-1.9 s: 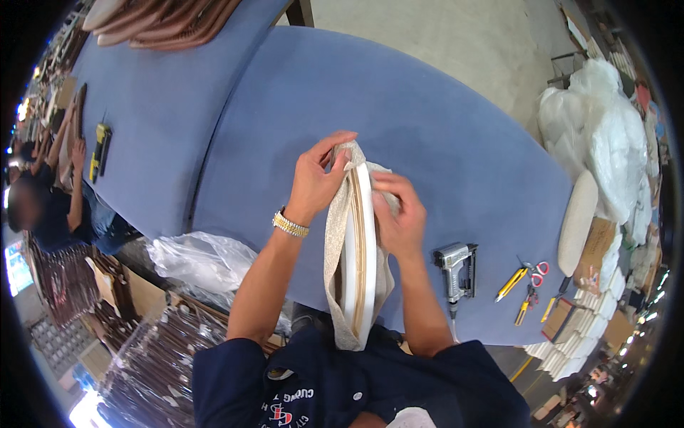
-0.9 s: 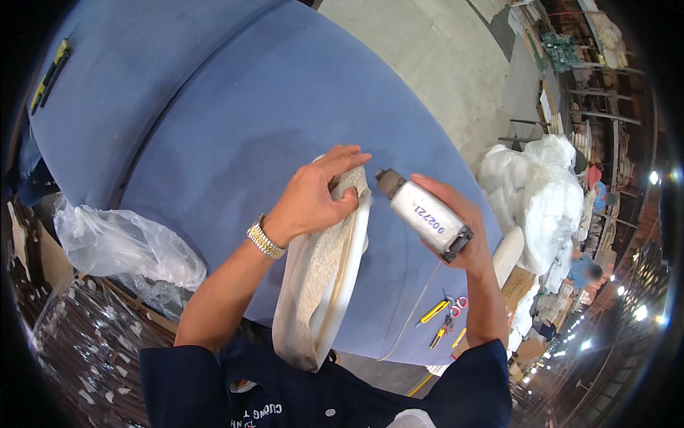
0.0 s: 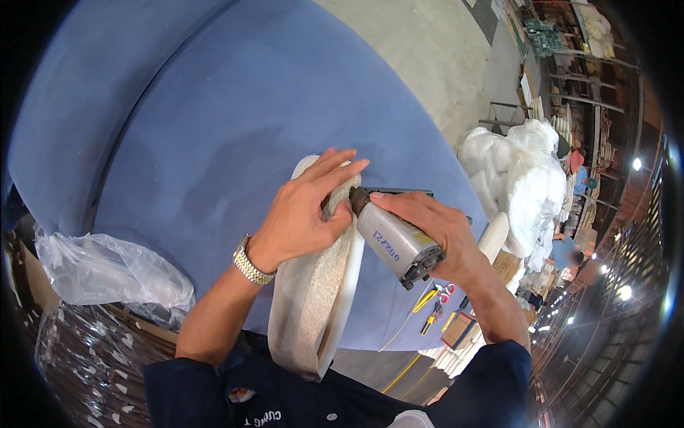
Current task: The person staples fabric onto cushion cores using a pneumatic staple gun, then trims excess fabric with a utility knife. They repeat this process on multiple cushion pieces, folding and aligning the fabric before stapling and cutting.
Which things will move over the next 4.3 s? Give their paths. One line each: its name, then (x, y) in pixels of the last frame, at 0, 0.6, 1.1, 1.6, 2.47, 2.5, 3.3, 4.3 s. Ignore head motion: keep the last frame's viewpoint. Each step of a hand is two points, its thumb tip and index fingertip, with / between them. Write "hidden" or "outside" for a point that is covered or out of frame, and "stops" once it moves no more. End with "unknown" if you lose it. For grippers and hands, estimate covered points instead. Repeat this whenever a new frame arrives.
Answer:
beige fabric-covered cushion panel: (315, 273) (311, 273) (317, 272) (316, 269) (315, 269) (315, 271) (313, 260) (315, 244)
silver pneumatic staple gun: (398, 235) (395, 240) (396, 237) (399, 236) (404, 249) (404, 250) (405, 244) (407, 252)
left hand: (335, 207)/(362, 162) (337, 209)/(364, 161) (339, 210)/(367, 163) (362, 158)/(369, 175) (363, 176)/(362, 191) (363, 177)/(363, 192) (368, 174)/(367, 191) (374, 157)/(373, 187)
right hand: (393, 258)/(376, 195) (394, 251)/(378, 206) (392, 251)/(379, 201) (390, 258)/(379, 191) (394, 267)/(388, 203) (394, 267)/(387, 205) (402, 252)/(379, 200) (393, 260)/(384, 193)

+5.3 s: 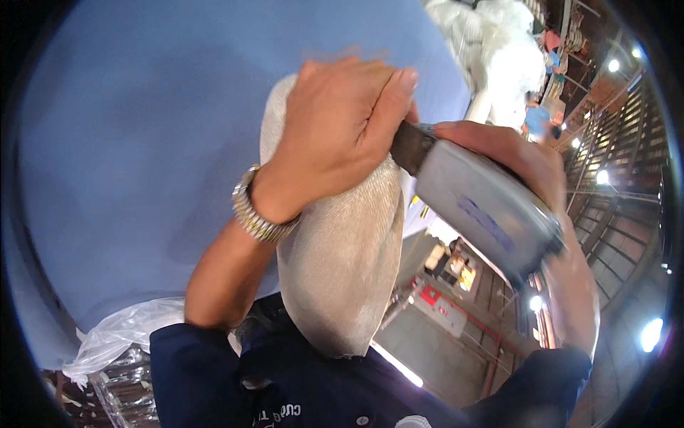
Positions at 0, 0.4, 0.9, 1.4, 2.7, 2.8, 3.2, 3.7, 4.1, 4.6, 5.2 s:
beige fabric-covered cushion panel: (340, 225) (332, 246) (324, 245) (319, 247) (341, 260) (343, 262) (331, 247) (330, 250) (320, 245) (324, 223) (309, 201)
silver pneumatic staple gun: (483, 205) (459, 195) (381, 204) stops
left hand: (412, 85)/(395, 121) (381, 52)/(373, 97) (351, 151)/(329, 69) (297, 134)/(272, 127) (346, 156)/(329, 112) (348, 184)/(359, 120) (301, 173)/(293, 152) (331, 157)/(341, 130) (314, 150)/(318, 113) (356, 107)/(358, 74) (351, 80)/(344, 47)
right hand: (449, 201)/(438, 129) (440, 194)/(444, 137) (357, 195)/(367, 167) (349, 140)/(349, 112) (359, 162)/(383, 108) (357, 152)/(369, 109) (358, 101)/(352, 105) (342, 98)/(333, 98) (334, 90)/(325, 91) (376, 72)/(371, 79) (353, 61)/(345, 57)

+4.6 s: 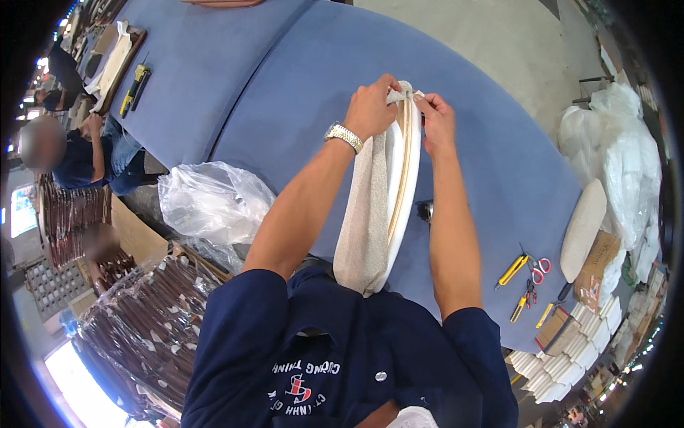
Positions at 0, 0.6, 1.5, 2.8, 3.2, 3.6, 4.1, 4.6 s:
large yellow utility knife: (512, 270) (512, 270) (521, 231) (426, 133) (427, 131) (425, 133) (424, 138) (422, 139)
left hand: (393, 104)/(395, 90) (397, 96)/(395, 82) (387, 113)/(389, 100) (378, 112)/(379, 104) (376, 111)/(377, 105) (376, 111)/(376, 105) (376, 109)/(373, 105) (372, 103)/(371, 98)
right hand: (415, 96)/(415, 101) (408, 94)/(408, 95) (518, 215)/(516, 216) (409, 110)/(414, 101) (408, 108)/(412, 101) (407, 110)/(411, 107) (404, 114)/(407, 109) (403, 114)/(405, 109)

